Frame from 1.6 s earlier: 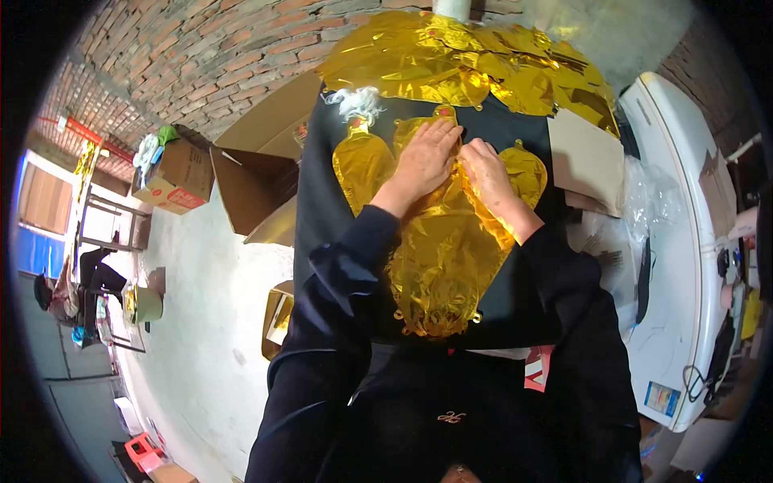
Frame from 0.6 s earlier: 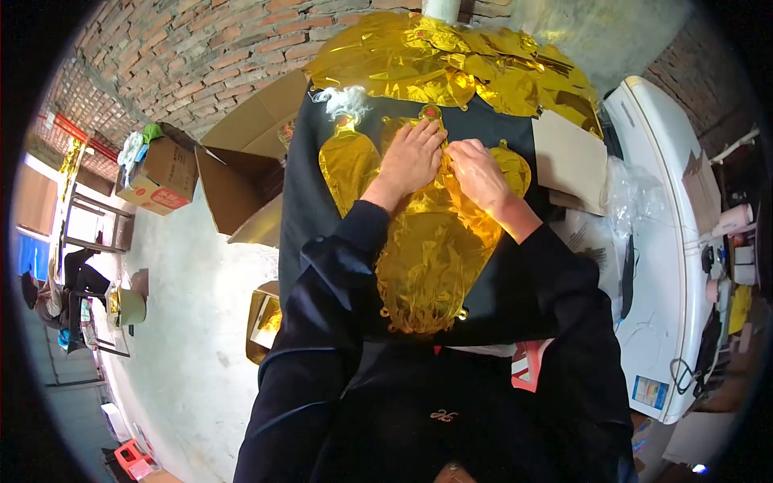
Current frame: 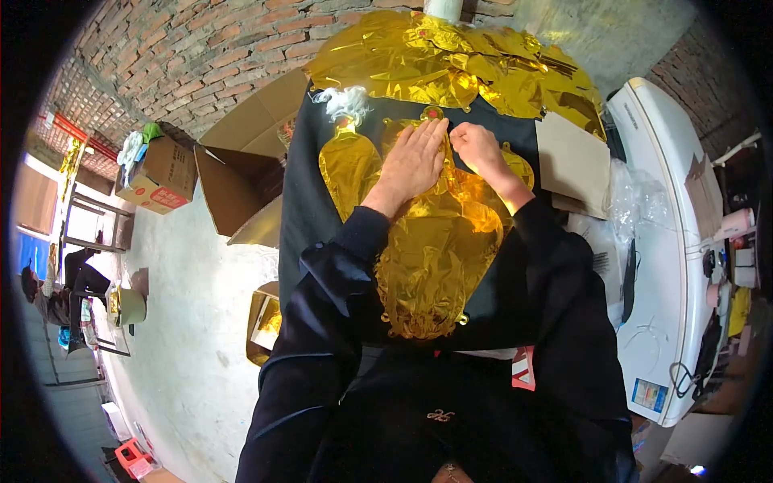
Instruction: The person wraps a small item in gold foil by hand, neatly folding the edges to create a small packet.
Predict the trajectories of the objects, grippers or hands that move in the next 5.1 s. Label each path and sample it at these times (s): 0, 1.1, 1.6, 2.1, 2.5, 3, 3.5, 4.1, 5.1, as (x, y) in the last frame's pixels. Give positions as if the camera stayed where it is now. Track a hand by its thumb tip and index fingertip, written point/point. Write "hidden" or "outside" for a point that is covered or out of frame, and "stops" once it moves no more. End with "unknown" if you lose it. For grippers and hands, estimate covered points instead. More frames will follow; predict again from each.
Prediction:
left hand: (441, 153)/(444, 120) (440, 155)/(435, 126) (439, 155)/(435, 125) (441, 155)/(437, 114) (442, 151)/(439, 113) (370, 108)/(367, 88) (370, 139)/(371, 118) (435, 193)/(444, 164) (437, 202)/(443, 174)
right hand: (451, 135)/(453, 138) (441, 127)/(451, 130) (438, 125)/(447, 123) (439, 122)/(445, 125) (437, 136)/(452, 136) (438, 136)/(453, 140) (444, 136)/(461, 141) (443, 139)/(461, 140) (520, 194)/(533, 188)

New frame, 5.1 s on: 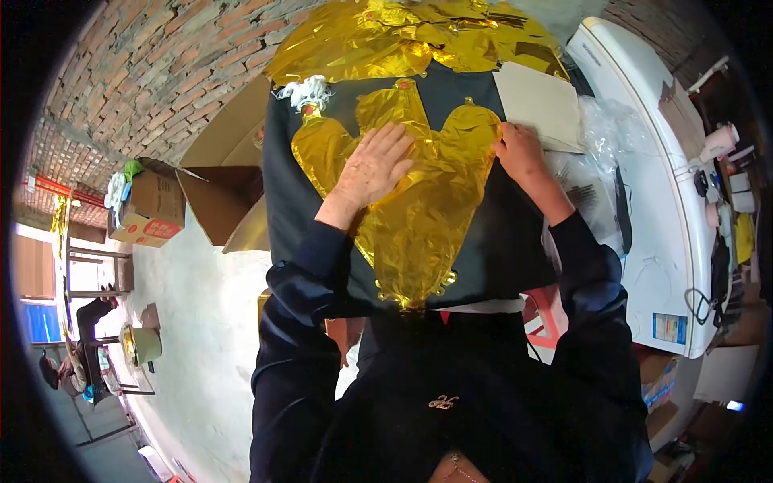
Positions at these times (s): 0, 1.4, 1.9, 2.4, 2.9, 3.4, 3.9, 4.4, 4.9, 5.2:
left hand: (409, 163)/(410, 136) (412, 160)/(412, 134) (411, 160)/(417, 133) (417, 171)/(413, 144) (417, 168)/(415, 150) (412, 163)/(414, 145) (386, 128)/(385, 132) (394, 135)/(386, 112) (416, 151)/(421, 126) (414, 150)/(421, 124)
right hand: (491, 143)/(503, 134) (474, 128)/(490, 130) (453, 121)/(458, 128) (402, 124)/(397, 129) (449, 171)/(437, 144) (429, 179)/(424, 153) (429, 180)/(426, 152) (429, 178)/(425, 151) (428, 179)/(425, 152) (438, 211)/(432, 185)

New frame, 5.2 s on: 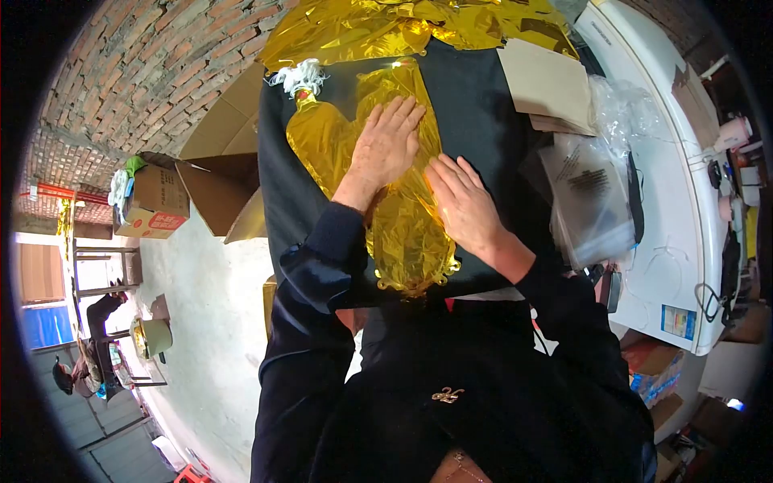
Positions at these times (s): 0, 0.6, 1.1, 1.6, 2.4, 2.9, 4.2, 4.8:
left hand: (413, 133)/(420, 105) (412, 135)/(415, 103) (414, 133)/(420, 104) (414, 134)/(420, 104) (402, 126)/(393, 87) (293, 160)/(273, 150) (409, 177)/(396, 135) (421, 179)/(401, 135)
right hand: (440, 197)/(433, 170) (447, 145)/(435, 129) (446, 191)/(440, 180) (463, 267)/(459, 263) (414, 131)/(411, 116) (406, 136)/(402, 121) (401, 137)/(403, 113) (403, 132)/(415, 108)

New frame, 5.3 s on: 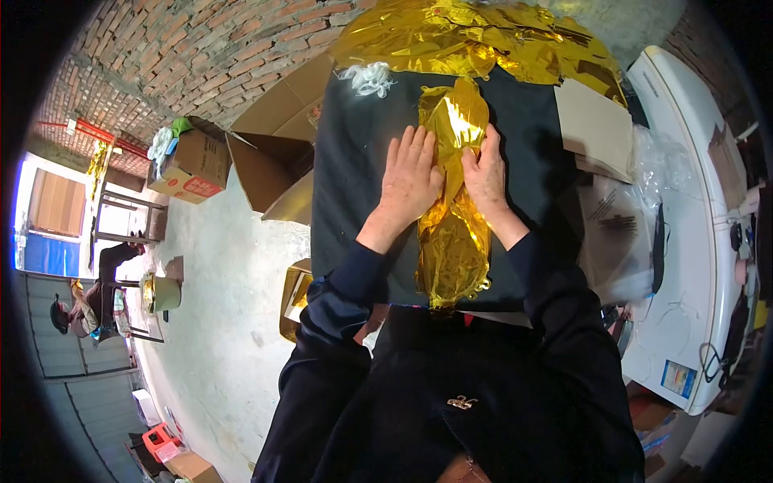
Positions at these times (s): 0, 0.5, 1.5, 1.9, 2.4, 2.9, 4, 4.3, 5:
left hand: (435, 168)/(428, 134) (430, 164)/(425, 133) (450, 179)/(438, 143) (449, 177)/(439, 143) (449, 178)/(440, 144) (450, 179)/(445, 145) (446, 240)/(447, 202) (451, 236)/(455, 195) (463, 233)/(470, 192)
right hand: (466, 147)/(486, 123) (467, 147)/(487, 122) (465, 147)/(484, 123) (483, 119)/(489, 92) (435, 126)/(429, 127) (421, 130)/(429, 126) (418, 135)/(429, 129) (419, 136)/(430, 129) (444, 164)/(434, 150)

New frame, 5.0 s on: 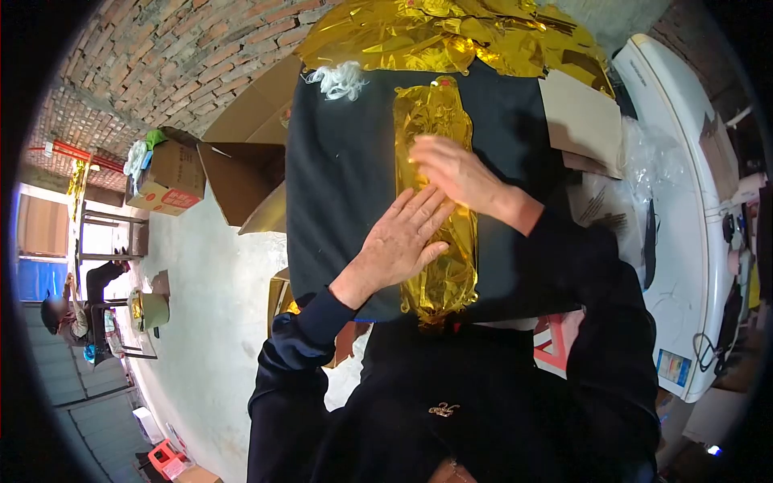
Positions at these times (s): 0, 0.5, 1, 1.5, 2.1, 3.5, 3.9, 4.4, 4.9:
left hand: (447, 245)/(452, 201) (447, 247)/(451, 201) (448, 246)/(451, 199) (447, 247)/(450, 194) (445, 249)/(443, 189) (447, 198)/(448, 161) (449, 199)/(448, 159) (449, 197)/(437, 148) unknown
right hand: (423, 172)/(412, 156) (434, 151)/(418, 117) (463, 109)/(466, 103) (459, 113)/(464, 110) (451, 107)/(452, 103) (449, 101)/(446, 84) (446, 103)/(442, 75) (454, 106)/(459, 110) (439, 98)/(453, 107)

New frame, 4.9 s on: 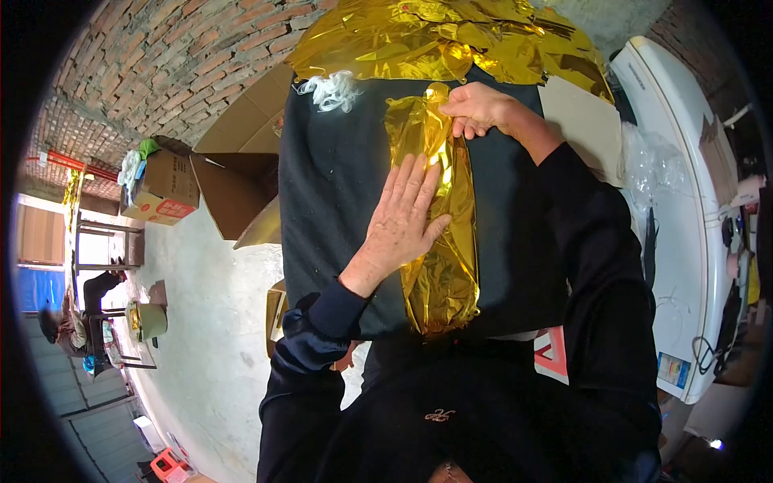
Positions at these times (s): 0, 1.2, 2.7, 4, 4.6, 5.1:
flat gold foil crown-shaped balloon: (437, 209) (440, 209) (438, 210) (440, 246) stops
right hand: (436, 109)/(451, 119) (448, 117)/(450, 101) (448, 170)/(429, 131) (471, 324)/(482, 267) (458, 340)/(449, 295) (454, 320)/(439, 296)

